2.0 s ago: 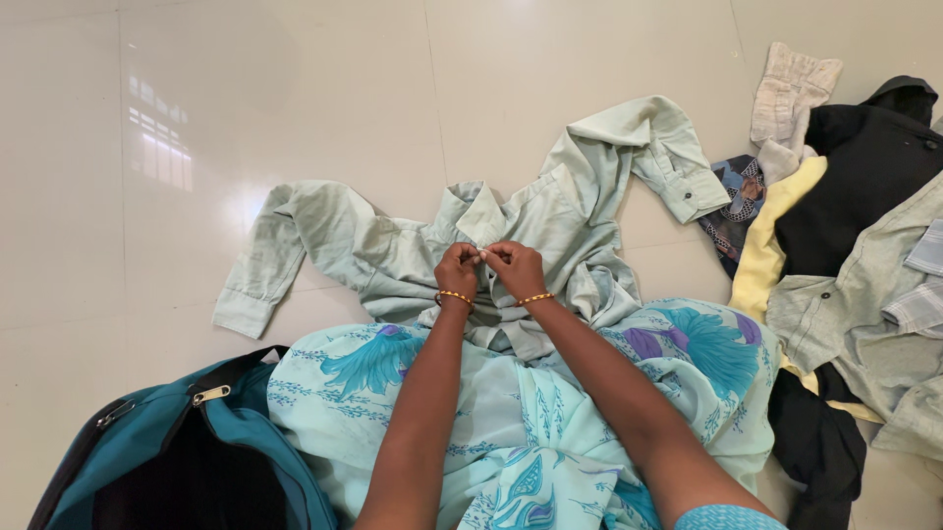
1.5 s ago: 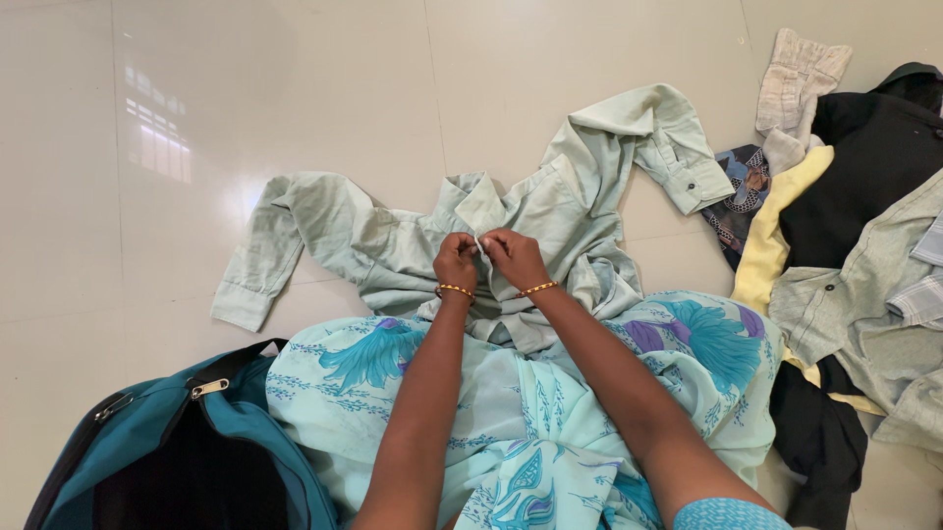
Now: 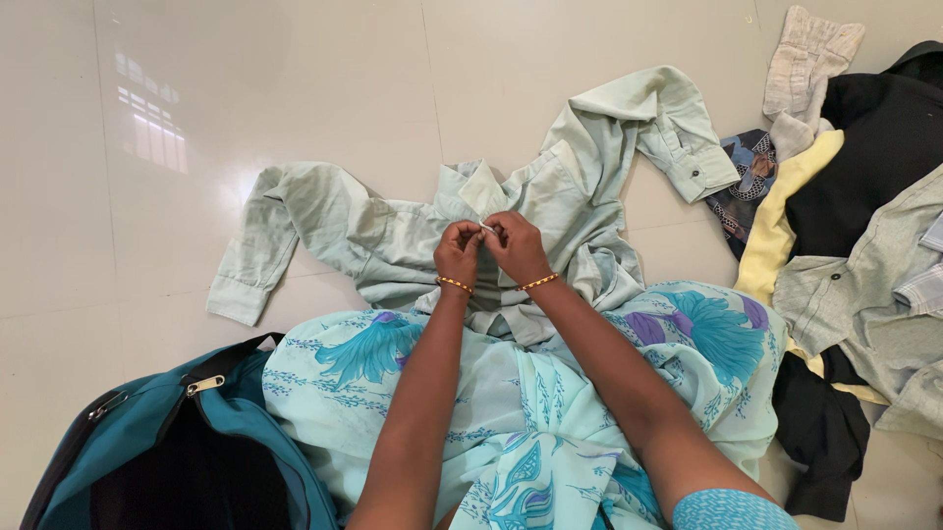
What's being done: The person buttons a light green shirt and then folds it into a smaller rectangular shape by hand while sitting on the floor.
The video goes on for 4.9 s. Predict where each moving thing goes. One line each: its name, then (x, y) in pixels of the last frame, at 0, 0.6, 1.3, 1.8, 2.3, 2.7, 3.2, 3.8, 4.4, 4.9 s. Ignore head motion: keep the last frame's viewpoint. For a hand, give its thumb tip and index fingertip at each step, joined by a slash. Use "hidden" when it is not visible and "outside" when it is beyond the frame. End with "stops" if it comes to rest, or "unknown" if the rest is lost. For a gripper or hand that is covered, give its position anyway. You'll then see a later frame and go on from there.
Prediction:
left hand: (480, 233)/(476, 228) (477, 231)/(475, 228) (481, 230)/(476, 222) (472, 238)/(453, 232) (473, 235)/(457, 228) (476, 234)/(457, 228) (477, 234)/(458, 227) (488, 236)/(469, 231) (415, 214)/(401, 180) (355, 269)/(341, 255)
right hand: (488, 233)/(490, 224) (486, 234)/(489, 229) (489, 233)/(492, 228) (483, 239)/(485, 232) (485, 230)/(487, 227) (488, 230)/(489, 224) (484, 235)/(483, 224) (498, 235)/(497, 226) (549, 174)/(554, 145) (569, 215)/(579, 203)

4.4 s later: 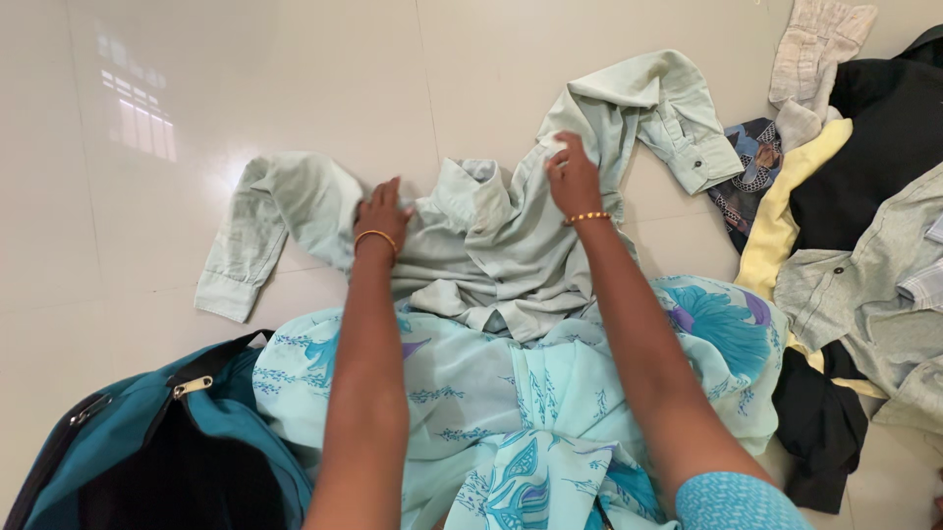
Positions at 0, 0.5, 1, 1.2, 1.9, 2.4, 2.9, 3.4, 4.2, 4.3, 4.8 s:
light green shirt: (494, 258) (483, 266) (447, 114) (436, 103) (439, 101) (450, 137) (451, 153) (449, 156) (454, 153) (456, 152) (477, 245)
left hand: (410, 211)/(396, 176) (349, 267)/(335, 253) (314, 73)/(223, 55) (416, 183)/(361, 133) (392, 216)/(376, 190) (338, 297)/(357, 299) (431, 288)/(385, 263) (386, 295)/(352, 275) (394, 282)/(374, 264) (408, 279)/(404, 268) (575, 369)/(588, 302)
right hand: (547, 170)/(552, 140) (567, 211)/(578, 199) (569, 18)/outside (545, 129)/(575, 70) (570, 165)/(545, 131) (617, 257)/(606, 243) (583, 267)/(579, 234) (578, 275)/(572, 240) (571, 247)/(602, 217) (572, 236)/(595, 216) (532, 370)/(507, 348)

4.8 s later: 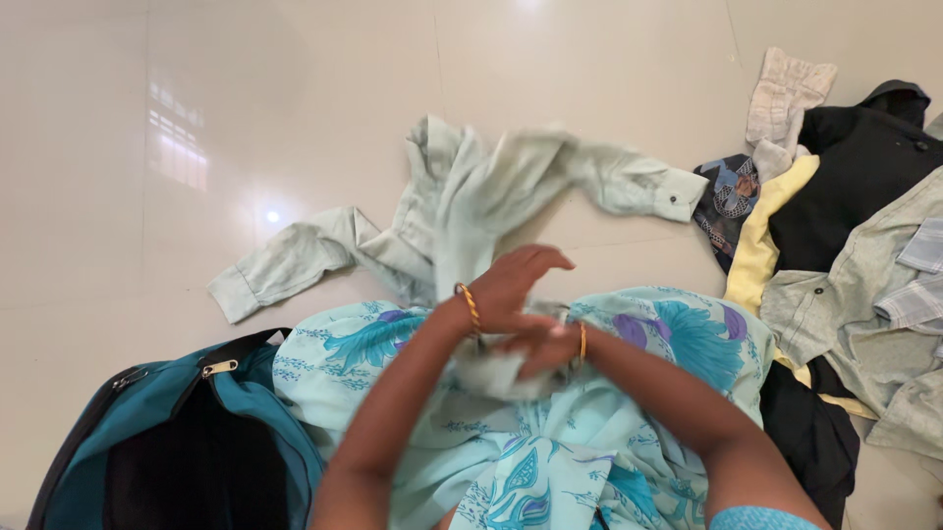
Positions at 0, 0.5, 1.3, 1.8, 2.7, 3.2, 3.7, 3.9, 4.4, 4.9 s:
light green shirt: (471, 236) (487, 305) (560, 239) (543, 316) (547, 336) (553, 144) outside (518, 75) (494, 125) (492, 130)
left hand: (554, 336)/(567, 279) (502, 286)/(486, 247) (344, 35)/outside (513, 266)/(548, 248) (538, 317)/(529, 284) (385, 96)/(372, 76) (246, 100)/(222, 91) (265, 178)/(248, 178) (304, 207)/(291, 211) (296, 230)/(280, 236)
right hand: (524, 358)/(501, 338) (582, 493)/(569, 468) (708, 212)/(680, 187) outside/(655, 519) outside/(756, 521) (778, 107)/(777, 60) (850, 102)/(839, 81) (717, 174)/(698, 166) (641, 235)/(632, 228) (639, 243)/(631, 238)

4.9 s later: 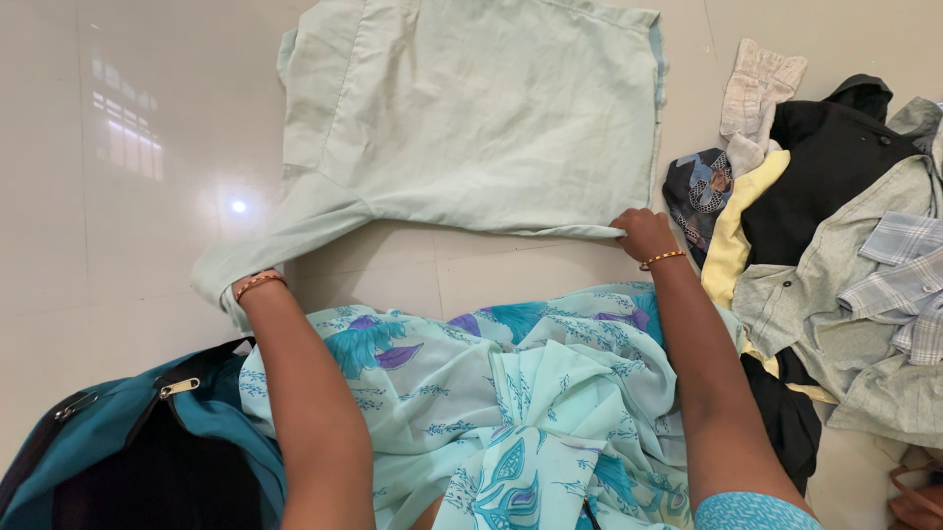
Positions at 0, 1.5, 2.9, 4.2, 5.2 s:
light green shirt: (474, 121) (454, 128) (457, 180) (454, 192) (452, 194)
left hand: (261, 226)/(243, 231) (325, 189)/(289, 165) (323, 210)/(281, 196) (390, 257)/(375, 249) (327, 261)/(301, 265)
right hand: (621, 240)/(613, 234) (609, 230)/(635, 199) (638, 261)/(653, 235) (522, 260)/(523, 258) (643, 224)/(660, 222)

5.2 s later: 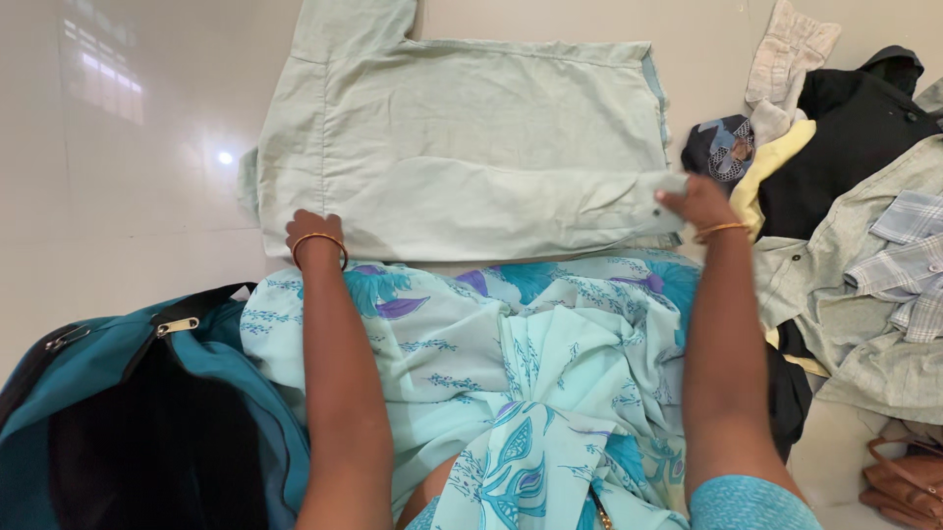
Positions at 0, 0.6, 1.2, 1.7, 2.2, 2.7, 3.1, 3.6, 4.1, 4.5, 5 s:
left hand: (331, 218)/(304, 221) (349, 228)/(312, 227) (365, 206)/(339, 199) (406, 247)/(376, 229) (405, 246)/(374, 226) (406, 239)/(367, 224) (397, 240)/(359, 226) (420, 278)/(411, 194) (426, 281)/(412, 197) (425, 281)/(411, 197) (428, 271)/(411, 200)
right hand: (657, 196)/(673, 195) (659, 191)/(668, 182) (600, 190)/(630, 149) (547, 222)/(567, 176) (547, 222)/(567, 177) (542, 219)/(564, 172) (523, 208)/(551, 166) (474, 228)/(490, 186) (558, 193)/(587, 164) stops

